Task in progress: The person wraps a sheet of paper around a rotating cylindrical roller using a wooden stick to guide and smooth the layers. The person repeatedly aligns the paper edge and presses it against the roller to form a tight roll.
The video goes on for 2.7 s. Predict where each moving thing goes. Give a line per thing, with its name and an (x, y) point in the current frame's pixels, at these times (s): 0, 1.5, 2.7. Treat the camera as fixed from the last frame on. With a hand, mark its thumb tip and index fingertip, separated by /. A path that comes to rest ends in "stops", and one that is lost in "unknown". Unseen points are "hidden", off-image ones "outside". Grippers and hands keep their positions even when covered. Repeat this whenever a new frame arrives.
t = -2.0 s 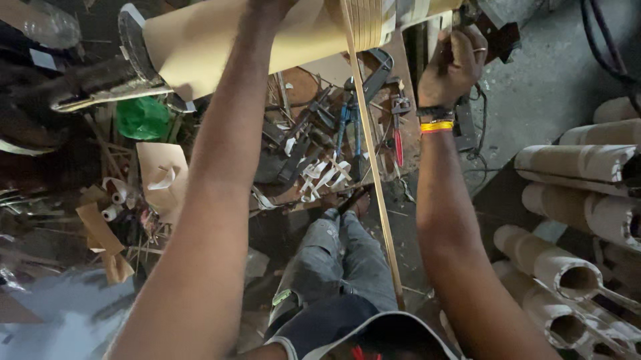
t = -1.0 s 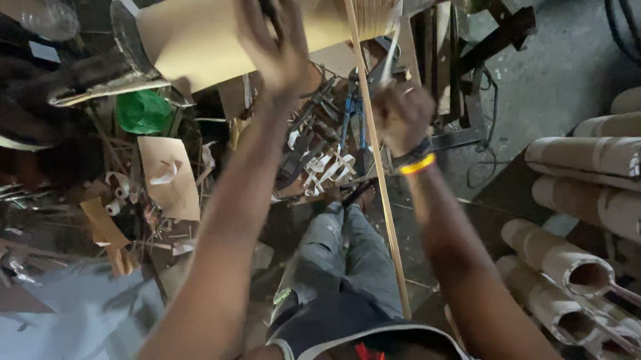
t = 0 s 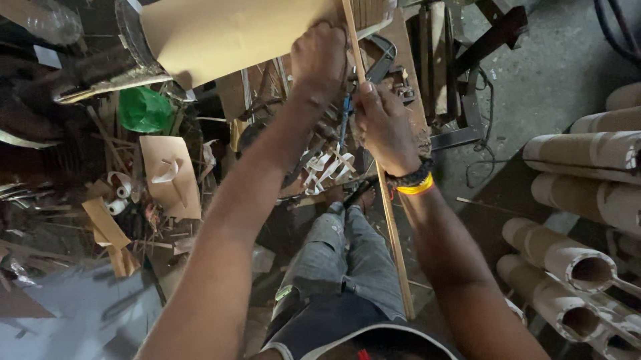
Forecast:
long narrow tan strip: (381, 175) hidden (382, 161)
white tape strip: (373, 29) hidden outside
left hand: (336, 43)/(336, 42) outside/(330, 0) outside/(340, 13)

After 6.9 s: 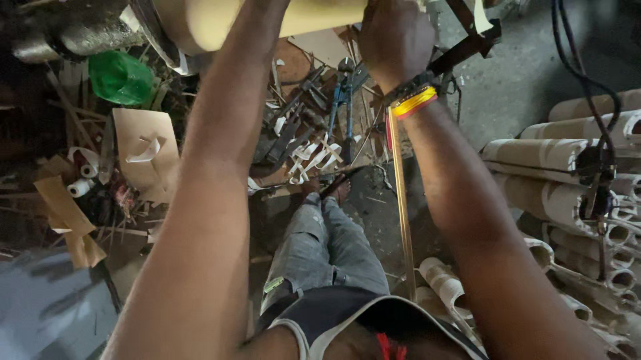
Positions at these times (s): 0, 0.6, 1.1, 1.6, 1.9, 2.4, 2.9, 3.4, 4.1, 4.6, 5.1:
long narrow tan strip: (401, 180) (394, 145) (394, 145) (394, 145) (394, 145) (393, 164) (389, 159) (394, 167) (393, 167) (394, 163) (395, 149)
white tape strip: hidden hidden (413, 25) (400, 10) (392, 9) (369, 11) outside hidden hidden hidden hidden
right hand: (373, 5)/(377, 9) outside/(521, 7) (414, 53)/(414, 57) (334, 66)/(344, 46) (407, 53)/(377, 64) (380, 43)/(366, 63) (373, 32)/(363, 53) (358, 15)/outside (366, 13)/(381, 17) outside outside

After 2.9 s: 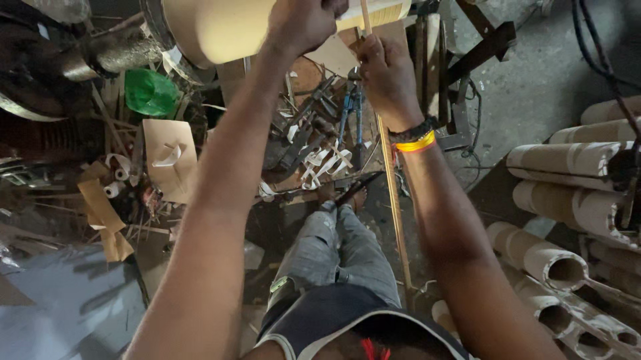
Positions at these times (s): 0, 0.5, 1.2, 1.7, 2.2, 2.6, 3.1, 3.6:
long narrow tan strip: (388, 160) (389, 167) (390, 168) (391, 164) (388, 148) (391, 148) (392, 133) (388, 138)
white tape strip: (369, 7) hidden hidden hidden hidden outside outside outside
right hand: (368, 40)/(361, 60) (351, 25)/(374, 9) (359, 22)/(374, 25) (358, 4)/(369, 7) outside outside/(370, 10) (370, 10)/(378, 13) (360, 5)/(370, 13)

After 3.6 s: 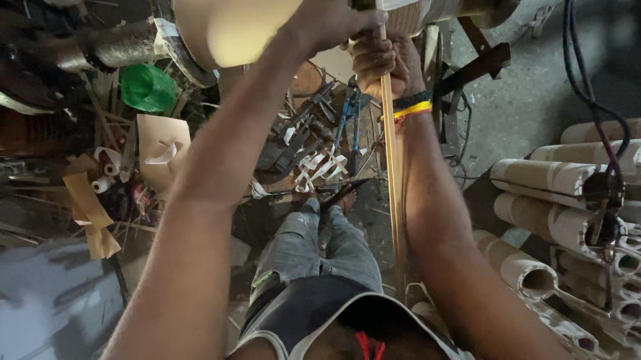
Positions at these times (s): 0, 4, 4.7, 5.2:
long narrow tan strip: (392, 155) (428, 177) (408, 136) (389, 124)
dark flat bar tool: (284, 156) hidden (292, 147) (303, 86)
left hand: (384, 18)/(371, 14) (265, 230)/(256, 225) (297, 160)/(286, 153) (328, 97)/(324, 90)
right hand: (373, 22)/(382, 32) (379, 84)/(390, 83) (403, 134)/(407, 156) (383, 124)/(383, 137)

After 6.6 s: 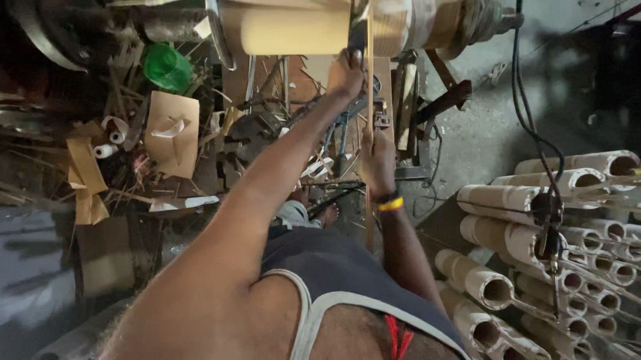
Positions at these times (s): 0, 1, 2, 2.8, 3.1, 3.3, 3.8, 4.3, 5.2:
dark flat bar tool: (358, 30) (359, 25) (357, 25) (354, 24) (335, 29) (339, 29) (366, 43) (353, 20) (342, 25)
left hand: (353, 41)/(355, 43) (357, 38)/(357, 37) (355, 37)/(358, 46) (351, 36)/(352, 40) (350, 37)/(352, 48) (352, 45)/(353, 49) (360, 60)/(364, 60) (358, 45)/(356, 46) (350, 40)/(350, 48)
right hand: (366, 128)/(366, 143) (369, 132)/(363, 150) (370, 123)/(363, 137) (366, 134)/(364, 148) (367, 128)/(363, 142) (368, 157)/(364, 164) (364, 134)/(365, 140) (380, 138)/(375, 156) (367, 148)/(361, 158)

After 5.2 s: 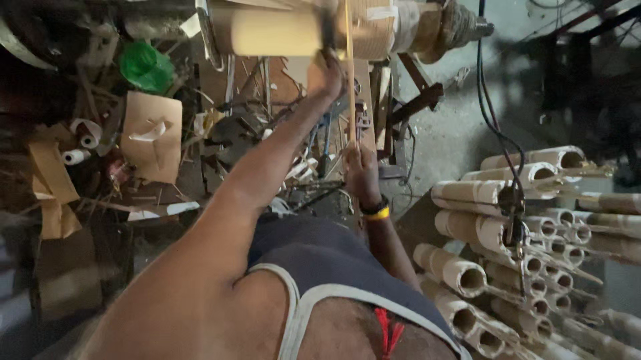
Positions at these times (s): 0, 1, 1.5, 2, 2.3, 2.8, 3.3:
dark flat bar tool: (327, 30) (337, 24) (324, 22) (337, 22) (323, 17) (337, 22) (320, 26)
left hand: (335, 45)/(334, 53) (335, 35)/(333, 39) (328, 37)/(330, 42) (337, 36)/(335, 44) (329, 31)/(329, 28) (334, 37)/(335, 43) (330, 46)/(335, 56)
right hand: (355, 148)/(348, 158) (355, 163)/(350, 177) (345, 168)/(349, 157) (356, 140)/(344, 146) (358, 145)/(351, 164) (354, 146)/(348, 163) (353, 143)/(346, 162)

